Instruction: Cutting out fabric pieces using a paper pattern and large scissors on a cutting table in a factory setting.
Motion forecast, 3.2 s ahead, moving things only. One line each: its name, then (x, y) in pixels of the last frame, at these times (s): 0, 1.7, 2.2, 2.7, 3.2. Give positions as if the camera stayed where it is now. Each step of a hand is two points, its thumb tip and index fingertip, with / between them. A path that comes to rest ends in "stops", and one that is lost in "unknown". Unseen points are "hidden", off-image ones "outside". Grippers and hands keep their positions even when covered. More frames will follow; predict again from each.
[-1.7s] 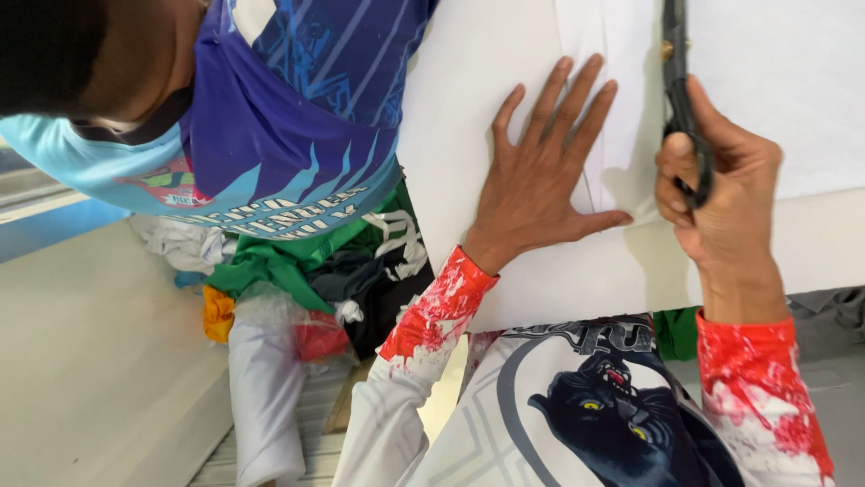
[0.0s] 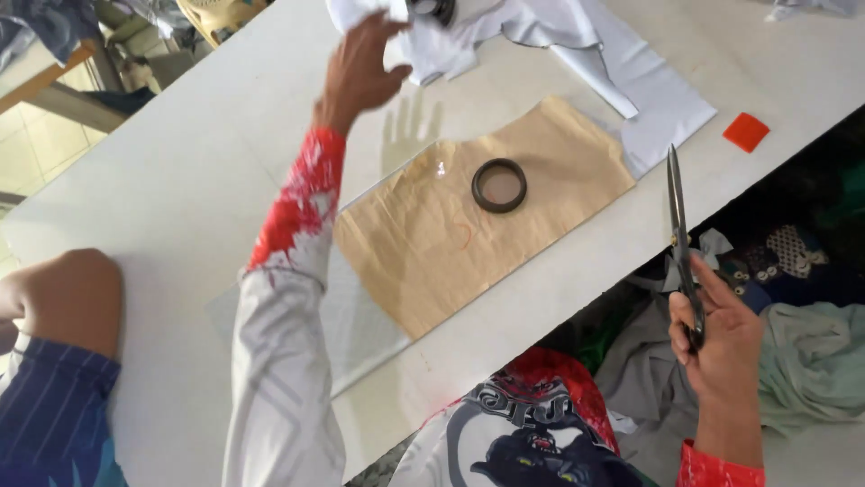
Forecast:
large black scissors: (683, 250) hidden (630, 73) stops
black ring weight: (499, 185) (499, 185) (512, 149) (541, 39) (542, 42)
brown paper pattern: (480, 219) (480, 219) (480, 219) (480, 219) (475, 196)
left hand: (408, 66)/(407, 21) (379, 334)/(371, 337) (392, 285)/(384, 299) (391, 270)/(391, 281) (381, 260)/(367, 268)
right hand: (689, 296)/(694, 258) (530, 163)/(538, 127) (498, 168)/(502, 127) (521, 61)/(544, 12) (537, 131)/(531, 110)

